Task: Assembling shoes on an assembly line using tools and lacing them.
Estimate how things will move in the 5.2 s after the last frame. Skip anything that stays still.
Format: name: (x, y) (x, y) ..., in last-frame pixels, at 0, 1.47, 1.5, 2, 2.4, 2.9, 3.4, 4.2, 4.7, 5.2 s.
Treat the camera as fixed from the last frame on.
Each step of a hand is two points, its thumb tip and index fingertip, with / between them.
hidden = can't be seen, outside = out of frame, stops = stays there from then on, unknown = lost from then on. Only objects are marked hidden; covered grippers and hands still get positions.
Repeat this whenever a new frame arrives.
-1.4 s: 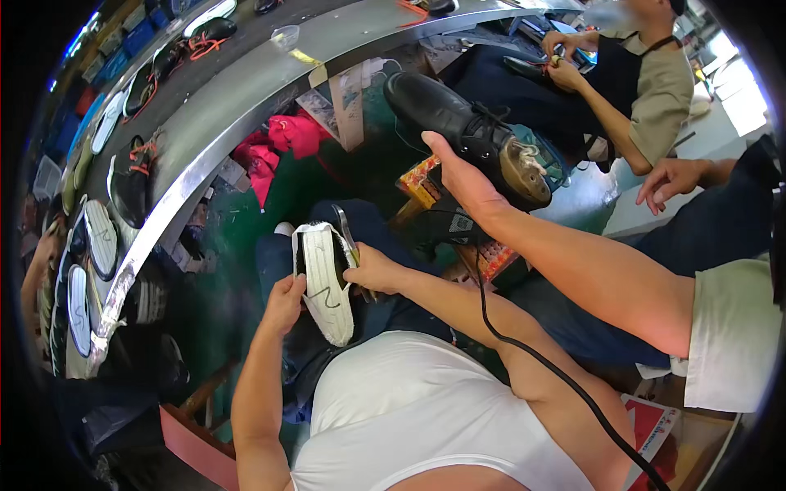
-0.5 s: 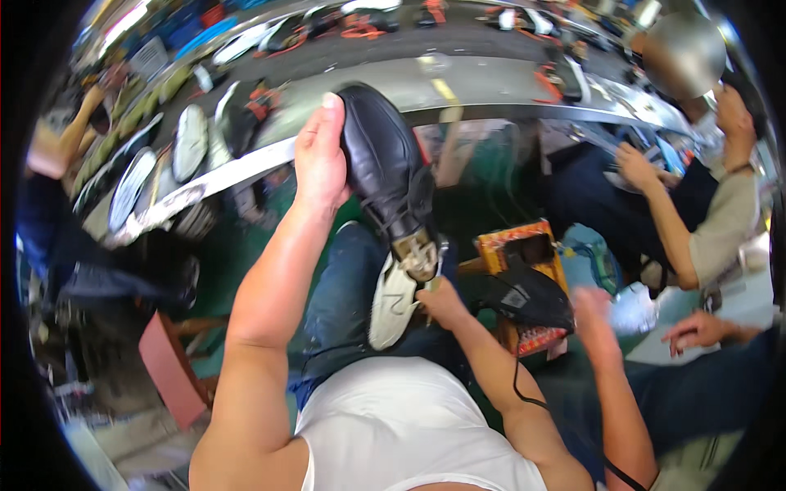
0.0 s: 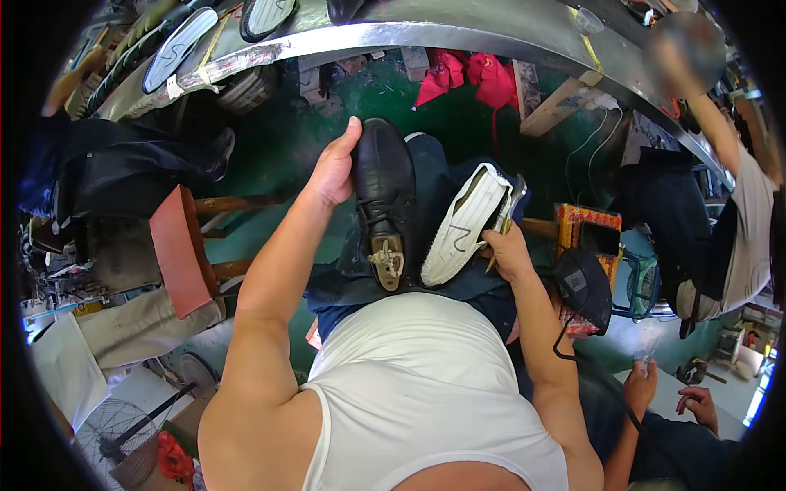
black shoe with black laces: (384, 199) (413, 156) (414, 159) (418, 166) (407, 172) (425, 165) (504, 9) (669, 145) hidden hidden
metal lasting pliers: (506, 221) (506, 219) (505, 219) (504, 217) (501, 222) (501, 217) (497, 225) (506, 230) (510, 228) (516, 245)
left hand: (353, 116)/(382, 132) (396, 154)/(430, 121) (400, 158)/(431, 123) (407, 168)/(431, 132) (399, 141)/(430, 132) (432, 142)/(448, 127) outside (710, 134)/(697, 125) (475, 227)/(458, 189) (454, 236)/(455, 207)
right hand: (483, 232)/(481, 216) (481, 234)/(480, 218) (481, 234)/(480, 218) (481, 234)/(481, 218) (477, 237)/(478, 220) (476, 233)/(476, 220) (475, 238)/(477, 214) (483, 245)/(487, 222) (487, 242)/(489, 220) (506, 261)/(504, 248)

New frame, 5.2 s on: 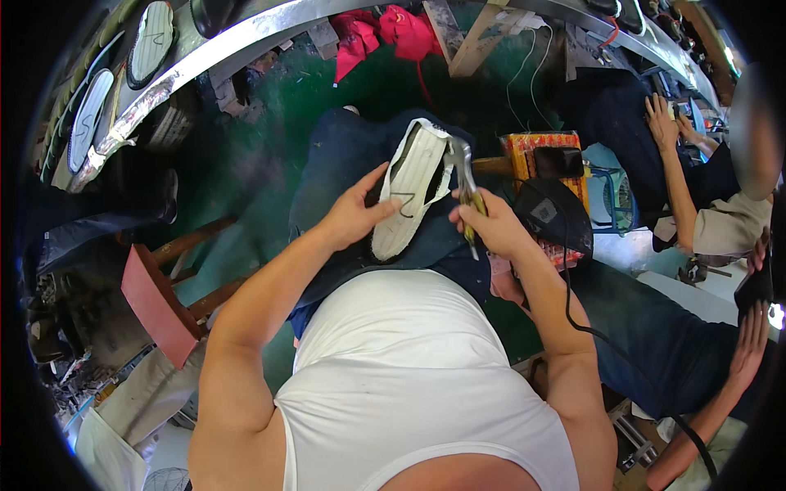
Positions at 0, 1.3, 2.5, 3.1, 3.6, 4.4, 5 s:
metal lasting pliers: (467, 190) (415, 213) (434, 175) (435, 156) (433, 190) (442, 209) (432, 183)
left hand: (397, 201)/(391, 170) (407, 230)/(394, 179) (392, 181)/(390, 158) (413, 205)/(415, 163) (397, 234)/(384, 171) (395, 191)/(384, 165) (395, 180)/(390, 180)
right hand: (460, 210)/(456, 196) (430, 242)/(433, 237) (457, 202)/(460, 189) (442, 175)/(453, 178) (438, 211)/(447, 218) (455, 243)/(455, 237) (436, 212)/(436, 212)

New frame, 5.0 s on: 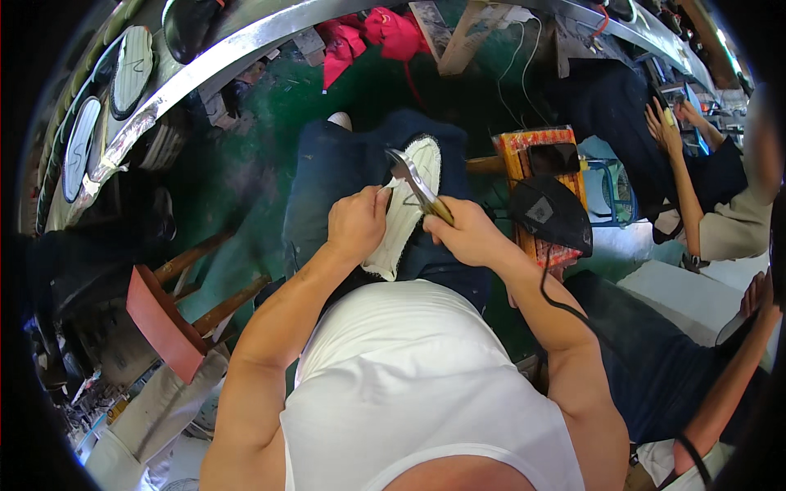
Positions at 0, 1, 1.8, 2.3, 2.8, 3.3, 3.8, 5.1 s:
metal lasting pliers: (422, 191) (430, 207) (411, 199) (419, 200) (427, 211) (425, 150) (429, 218) (435, 196)
left hand: (385, 191)/(380, 190) (384, 204)/(370, 178) (367, 174)/(389, 179) (391, 170)/(396, 166) (395, 165)/(398, 167) (415, 172)/(402, 172) (426, 182)/(404, 174) (394, 246)/(377, 193)
right hand: (429, 221)/(428, 221) (437, 235)/(439, 235) (426, 223)/(435, 219) (424, 218)/(432, 223) (425, 220)/(420, 231) (433, 168)/(448, 181) (448, 238)/(451, 223) (440, 214)/(456, 217)

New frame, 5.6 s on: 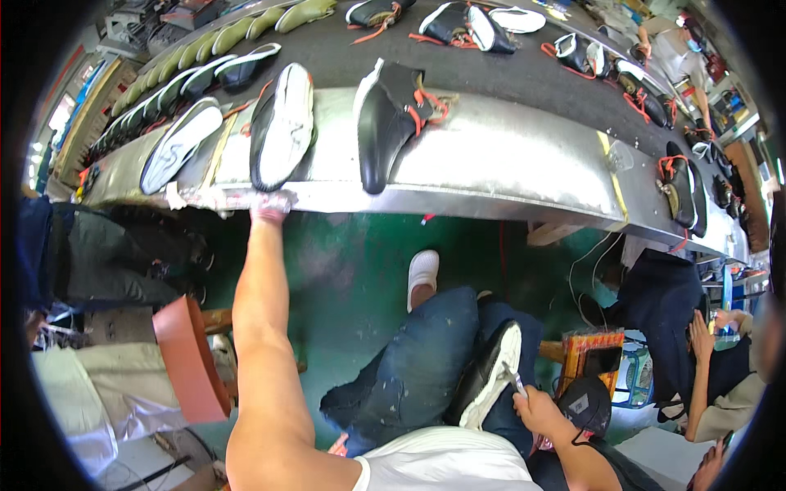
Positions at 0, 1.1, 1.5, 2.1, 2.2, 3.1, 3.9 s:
metal lasting pliers: (517, 382) (513, 387) (509, 385) (513, 390) (500, 397) (478, 381) (493, 356)
right hand: (519, 396)/(524, 400) (514, 394)/(521, 399) (511, 396)/(519, 401) (517, 425)/(520, 424) (512, 434)/(514, 433) (503, 424)/(508, 418) (515, 403)/(517, 402)

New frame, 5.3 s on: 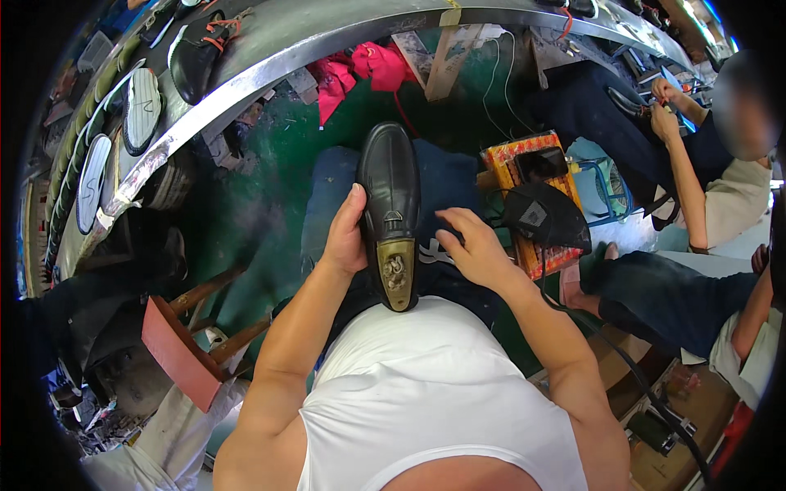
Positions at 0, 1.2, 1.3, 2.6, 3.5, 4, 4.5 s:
black loafer with white underside: (391, 214) (390, 242) (387, 241) outside stops
left hand: (355, 183)/(393, 184) (359, 204)/(391, 203) (354, 203)/(386, 200) outside outside/(285, 21) outside outside
right hand: (442, 237)/(442, 216) (387, 246)/(387, 208) (385, 262)/(381, 207) outside (351, 17)/outside (286, 54)/(276, 21) (362, 35)/(363, 20)

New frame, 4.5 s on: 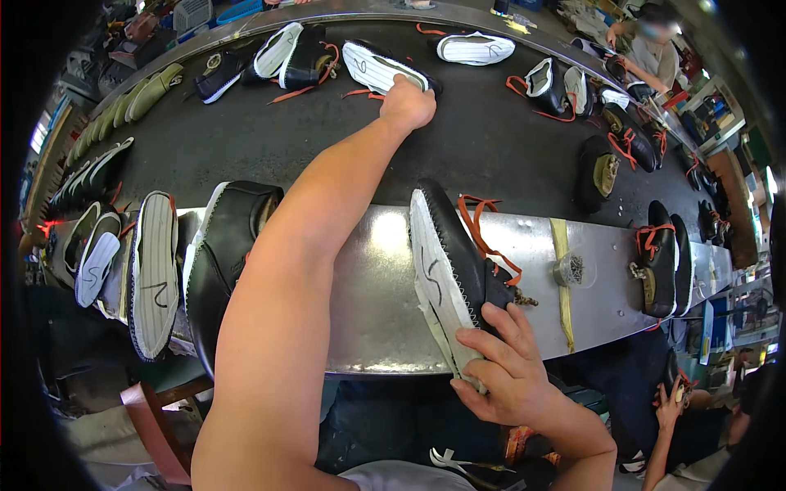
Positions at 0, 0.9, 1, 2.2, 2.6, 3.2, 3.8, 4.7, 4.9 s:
metal lasting pliers: (464, 466) (464, 466) (464, 466) (434, 462) (444, 439) (398, 428) (395, 428) outside outside
black boot with orange laces: (457, 280) (445, 480) outside outside outside outside outside outside outside
black boot with orange laces: (389, 70) (376, 107) (376, 107) hidden hidden hidden hidden hidden hidden
left hand: (430, 93)/(401, 86) (440, 399)/(453, 319) (406, 485)/(415, 429) (403, 462)/(400, 424) (365, 477)/(367, 444) (361, 457)/(360, 434) (360, 467)/(364, 441) outside outside
right hand: (460, 382)/(472, 370) (541, 358)/(540, 342) (505, 435)/(503, 423) outside/(448, 484) outside (403, 485)/(408, 478) (406, 484)/(411, 476) outside outside

